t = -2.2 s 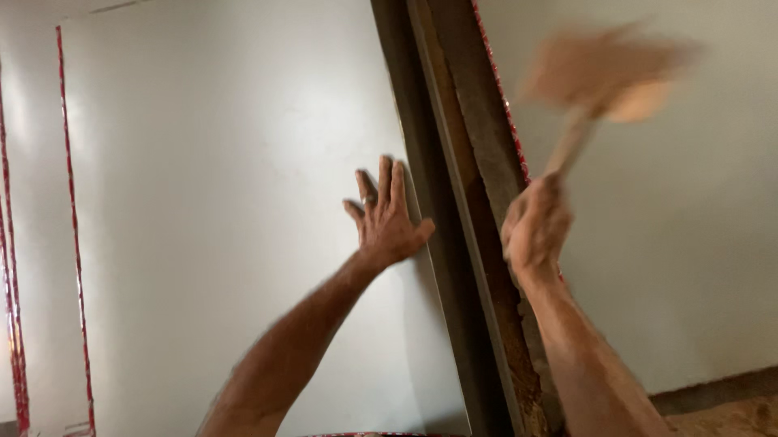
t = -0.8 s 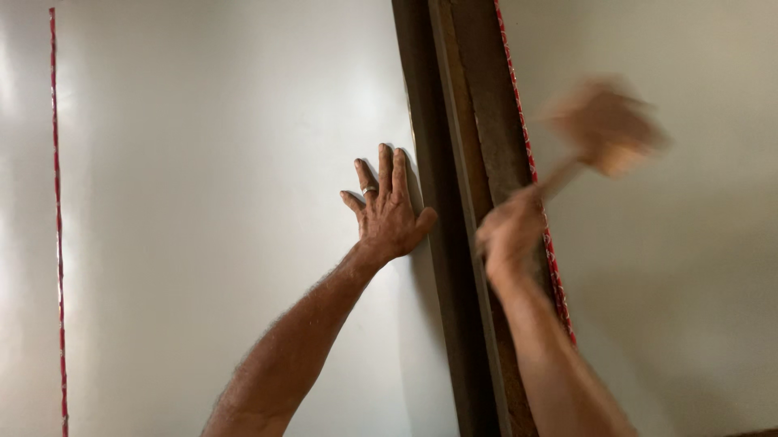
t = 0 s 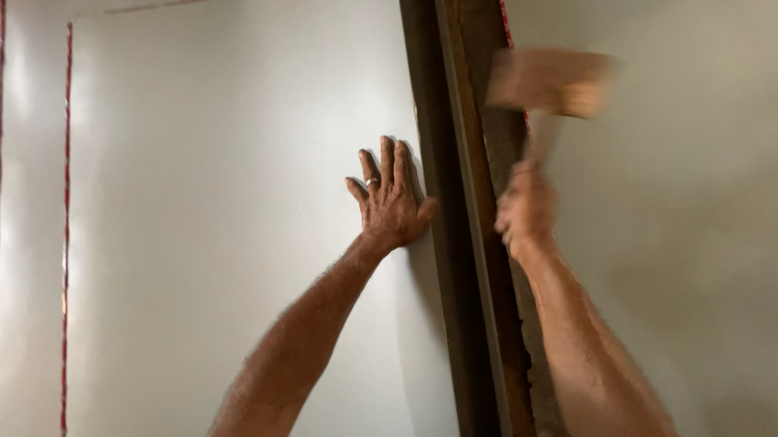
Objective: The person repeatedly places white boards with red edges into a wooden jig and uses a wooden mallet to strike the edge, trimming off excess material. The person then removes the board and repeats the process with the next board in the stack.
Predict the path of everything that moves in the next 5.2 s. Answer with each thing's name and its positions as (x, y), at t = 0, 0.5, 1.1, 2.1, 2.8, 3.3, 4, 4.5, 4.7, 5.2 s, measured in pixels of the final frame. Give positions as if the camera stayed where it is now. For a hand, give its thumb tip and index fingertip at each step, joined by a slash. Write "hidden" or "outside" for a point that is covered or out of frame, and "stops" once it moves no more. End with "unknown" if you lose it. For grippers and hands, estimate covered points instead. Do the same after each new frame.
wooden mallet: (546, 109) (506, 127) (493, 99) (703, 402) hidden hidden outside stops
white sheet with red edges: (243, 218) (243, 218) (243, 218) (243, 218) (293, 220) (326, 229) (612, 284) (745, 300) (759, 274) (684, 301)
left hand: (430, 206)/(398, 144) (430, 207)/(396, 145) (431, 208)/(398, 146) outside outside (203, 402)/(177, 396) (390, 359)/(389, 357) (558, 410)/(550, 396) outside/(540, 420) (314, 420)/(320, 409)
right hand: (541, 159)/(519, 182) (522, 178)/(510, 191) (513, 141)/(505, 162) outside outside outside outside outside outside/(745, 436) outside

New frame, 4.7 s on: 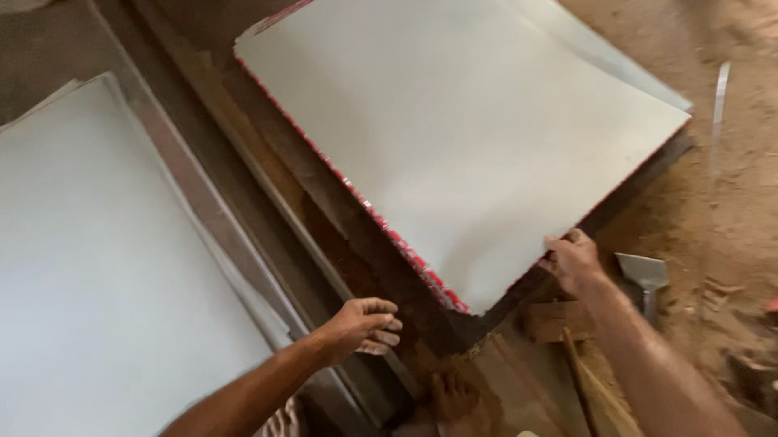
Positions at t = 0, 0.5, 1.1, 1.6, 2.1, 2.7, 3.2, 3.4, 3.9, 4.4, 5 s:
wooden mallet: (568, 337) (568, 337) (568, 337) (568, 337) (568, 337) (568, 337) (568, 337) (585, 339) (574, 328) (429, 396) (482, 311)
white sheet with red edges: (456, 127) (379, 282) stops
white sheet with red edges: (103, 267) (103, 267) (26, 409) outside (97, 334) (86, 328) (130, 321) (172, 329) (128, 345) (127, 356) (142, 341)
left hand: (390, 314)/(395, 309) (240, 427)/(246, 417) (195, 411)/(223, 409) outside outside outside (317, 324)/(320, 295) (320, 331)/(320, 309) (314, 330)/(312, 313) stops
right hand: (547, 243)/(550, 238) (454, 413)/(447, 379) (400, 270)/(397, 270) (240, 323)/(252, 324) (313, 307)/(329, 296) (316, 315)/(326, 313) (458, 322)/(467, 324) (568, 366)/(592, 365) (565, 381)/(590, 377) (439, 409)/(451, 405) (424, 381)/(432, 380)

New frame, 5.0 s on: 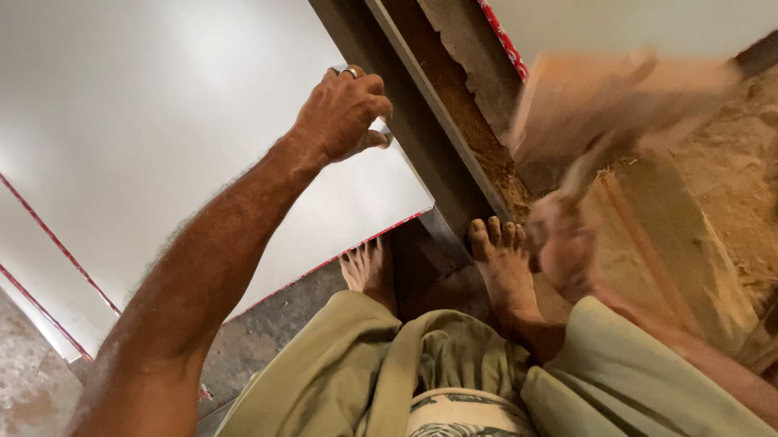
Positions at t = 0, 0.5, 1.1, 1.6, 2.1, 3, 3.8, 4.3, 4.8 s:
wooden mallet: (604, 136) (548, 150) outside outside outside outside outside outside outside
white sheet with red edges: (188, 140) (179, 126) (135, 143) (114, 79) (62, 29) outside outside stops
left hand: (385, 147)/(383, 127) (385, 145)/(385, 124) (385, 134)/(380, 118) (345, 77)/(329, 17) outside outside outside outside outside
right hand: (520, 211)/(524, 211) (519, 223)/(521, 227) (661, 86)/(652, 111) (405, 11)/(414, 10) outside outside outside outside outside

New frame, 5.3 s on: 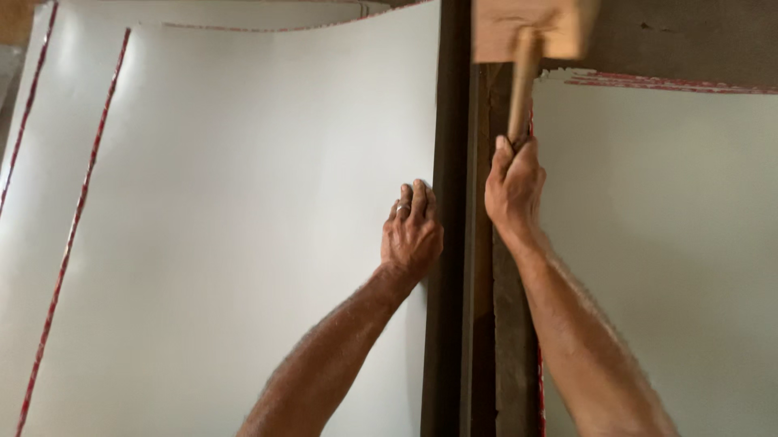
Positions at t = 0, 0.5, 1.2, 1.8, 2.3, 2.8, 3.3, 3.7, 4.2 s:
wooden mallet: (528, 51) (508, 99) (488, 145) (489, 137) (595, 136) (583, 106) (552, 97) (566, 90) (566, 63)
right hand: (494, 144)/(499, 156) (493, 194)/(496, 207) (497, 212)/(485, 230) (501, 193)/(483, 210) (513, 180)/(492, 193) (506, 162)/(488, 182) (508, 148)/(492, 165) (506, 129)/(488, 150) (509, 106)/(491, 126)

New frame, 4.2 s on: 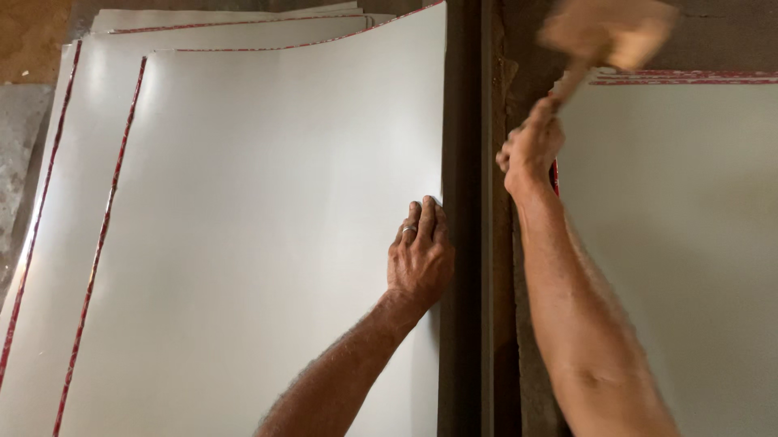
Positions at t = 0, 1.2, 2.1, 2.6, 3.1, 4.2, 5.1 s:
wooden mallet: (594, 51) (600, 10) (605, 163) (529, 183) (505, 250) (534, 245) (496, 210)
left hand: (440, 239)/(434, 205) (439, 242)/(432, 208) (440, 333)/(434, 299) (434, 327)/(431, 293) (435, 332)/(433, 296) stops
right hand: (530, 104)/(511, 127) (548, 38)/(527, 64) (544, 264)/(539, 259) (509, 273)/(504, 272) (506, 331)/(509, 338) (525, 295)/(505, 311) (523, 254)/(502, 274)

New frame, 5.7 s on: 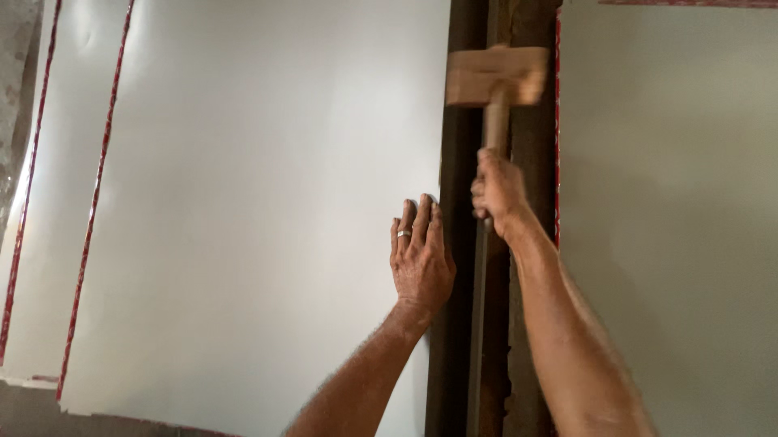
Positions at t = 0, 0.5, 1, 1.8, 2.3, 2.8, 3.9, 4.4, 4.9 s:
wooden mallet: (497, 97) (497, 168) (491, 350) (467, 221) (500, 252) (546, 324) outside outside (576, 310)
left hand: (438, 237)/(434, 205) (441, 237)/(435, 204) (370, 352)/(384, 301) (418, 364)/(424, 276) (419, 365)/(425, 276) (417, 363)/(424, 275) (415, 362)/(421, 273) (411, 363)/(418, 273) (430, 274)/(433, 185)
right hand: (529, 132)/(505, 161) (494, 220)/(488, 243) (482, 416)/outside (485, 279)/(490, 291) (497, 321)/(501, 330) (498, 390)/(501, 399) outside outside (551, 383)/(540, 390)

